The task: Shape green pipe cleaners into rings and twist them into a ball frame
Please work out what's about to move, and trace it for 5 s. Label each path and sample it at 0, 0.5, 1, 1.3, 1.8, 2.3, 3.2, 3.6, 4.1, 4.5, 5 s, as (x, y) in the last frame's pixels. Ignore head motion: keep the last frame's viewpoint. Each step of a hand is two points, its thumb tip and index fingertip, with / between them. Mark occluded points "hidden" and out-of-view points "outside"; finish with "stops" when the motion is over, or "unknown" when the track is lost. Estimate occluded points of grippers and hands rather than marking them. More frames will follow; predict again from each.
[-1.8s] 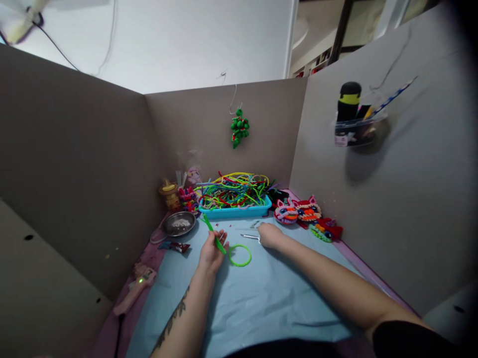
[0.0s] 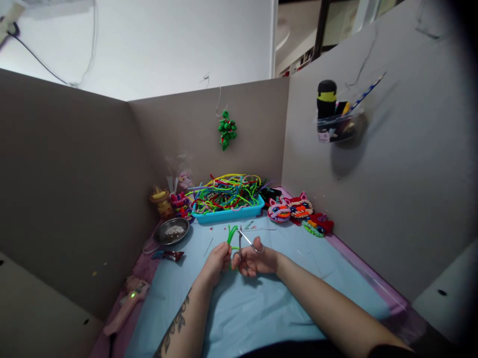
small metal scissors: (245, 242) (244, 243) (244, 243) (245, 242) (245, 241) (260, 228) (264, 228) (262, 229) (251, 234) stops
bunch of green pipe cleaners: (231, 239) (231, 239) (235, 242) (238, 243) (237, 241) (229, 238) (207, 234) stops
left hand: (229, 243)/(229, 254) (230, 245)/(228, 257) (234, 248)/(232, 262) (239, 250)/(239, 262) (238, 248)/(233, 260) (230, 243)/(228, 254) (209, 237)/(211, 244) (209, 238)/(211, 244) (211, 237)/(213, 244) stops
right hand: (258, 235)/(237, 266) (260, 239)/(242, 273) (258, 243)/(241, 268) (260, 243)/(241, 261) (258, 241)/(246, 258) (265, 217)/(259, 221) (260, 223)/(260, 229) (264, 223)/(260, 225) (260, 234)/(255, 232) (254, 237)/(247, 233) (259, 237)/(252, 230)

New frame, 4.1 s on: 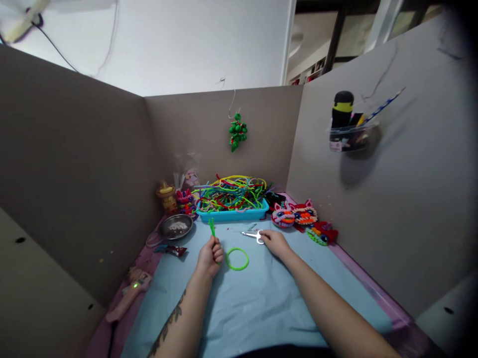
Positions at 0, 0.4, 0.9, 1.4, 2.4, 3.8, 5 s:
bunch of green pipe cleaners: (213, 231) (214, 231) (214, 231) (216, 230) (242, 239) (218, 238) (240, 243)
single green pipe cleaner: hidden hidden hidden hidden hidden (247, 231) (236, 228)
left hand: (215, 235)/(216, 242) (216, 236)/(217, 242) (217, 235)/(218, 242) (218, 235)/(219, 243) (239, 246)/(240, 250) (224, 237)/(222, 240) (243, 250)/(241, 255)
right hand: (263, 236)/(258, 235) (256, 239)/(250, 234) (261, 240)/(255, 232) (277, 235)/(275, 235) (237, 241)/(238, 238) (252, 228)/(254, 224) (238, 245)/(237, 244)

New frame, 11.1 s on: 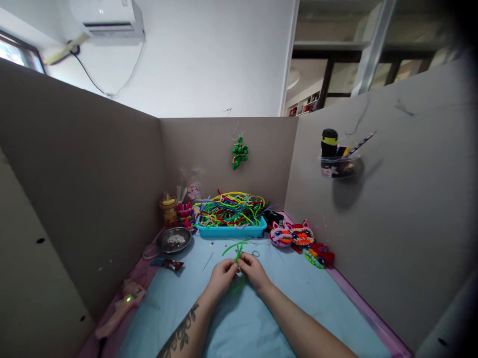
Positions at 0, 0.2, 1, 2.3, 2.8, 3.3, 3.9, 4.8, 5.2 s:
bunch of green pipe cleaners: (238, 257) (238, 257) (241, 257) (237, 258) (237, 258) (235, 258) (235, 259) (226, 258) (232, 258)
left hand: (239, 264)/(239, 272) (239, 265)/(239, 272) (241, 266)/(243, 274) (236, 262)/(235, 265) (237, 263)/(236, 267) (235, 262)/(232, 270) (237, 260)/(234, 270) (229, 255)/(225, 262) (234, 258)/(231, 266)
right hand: (237, 260)/(241, 266) (237, 259)/(241, 265) (240, 260)/(243, 263) (240, 259)/(242, 253) (238, 262)/(242, 258) (237, 264)/(239, 264) (238, 260)/(239, 259) (243, 256)/(244, 254) (236, 264)/(236, 265)

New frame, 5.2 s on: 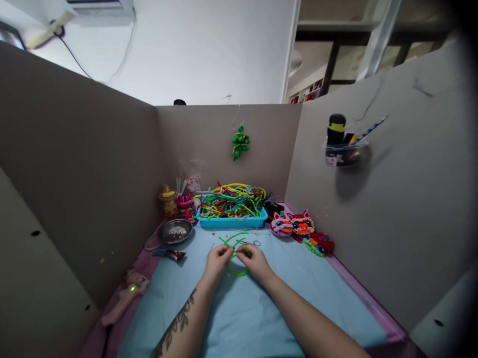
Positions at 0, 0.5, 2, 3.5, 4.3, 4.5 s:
right hand: (237, 254)/(237, 255) (240, 251)/(240, 253) (241, 251)/(241, 254) (244, 248)/(242, 245) (240, 251)/(237, 252) (241, 252)/(238, 252)

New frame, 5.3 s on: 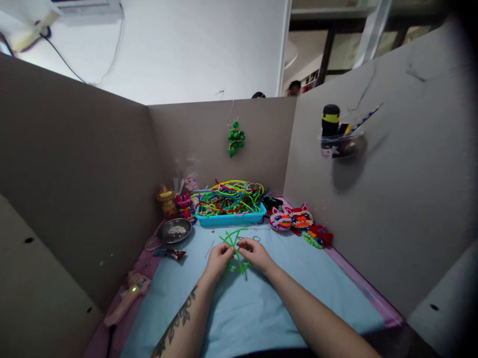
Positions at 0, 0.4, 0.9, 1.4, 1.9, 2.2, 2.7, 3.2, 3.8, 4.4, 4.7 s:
left hand: (235, 248)/(233, 255) (234, 248)/(231, 255) (227, 243)/(225, 250) (227, 246)/(224, 252) (233, 255)/(228, 260) (234, 256)/(228, 261) (236, 254)/(232, 258) (238, 255)/(233, 260) (237, 256)/(232, 257) (235, 254)/(229, 241) (239, 259)/(238, 254)
right hand: (240, 250)/(237, 246) (239, 253)/(237, 248) (241, 253)/(241, 253) (243, 250)/(240, 244) (246, 244)/(245, 247) (245, 245)/(247, 248) (235, 254)/(235, 251) (237, 255)/(240, 254) stops

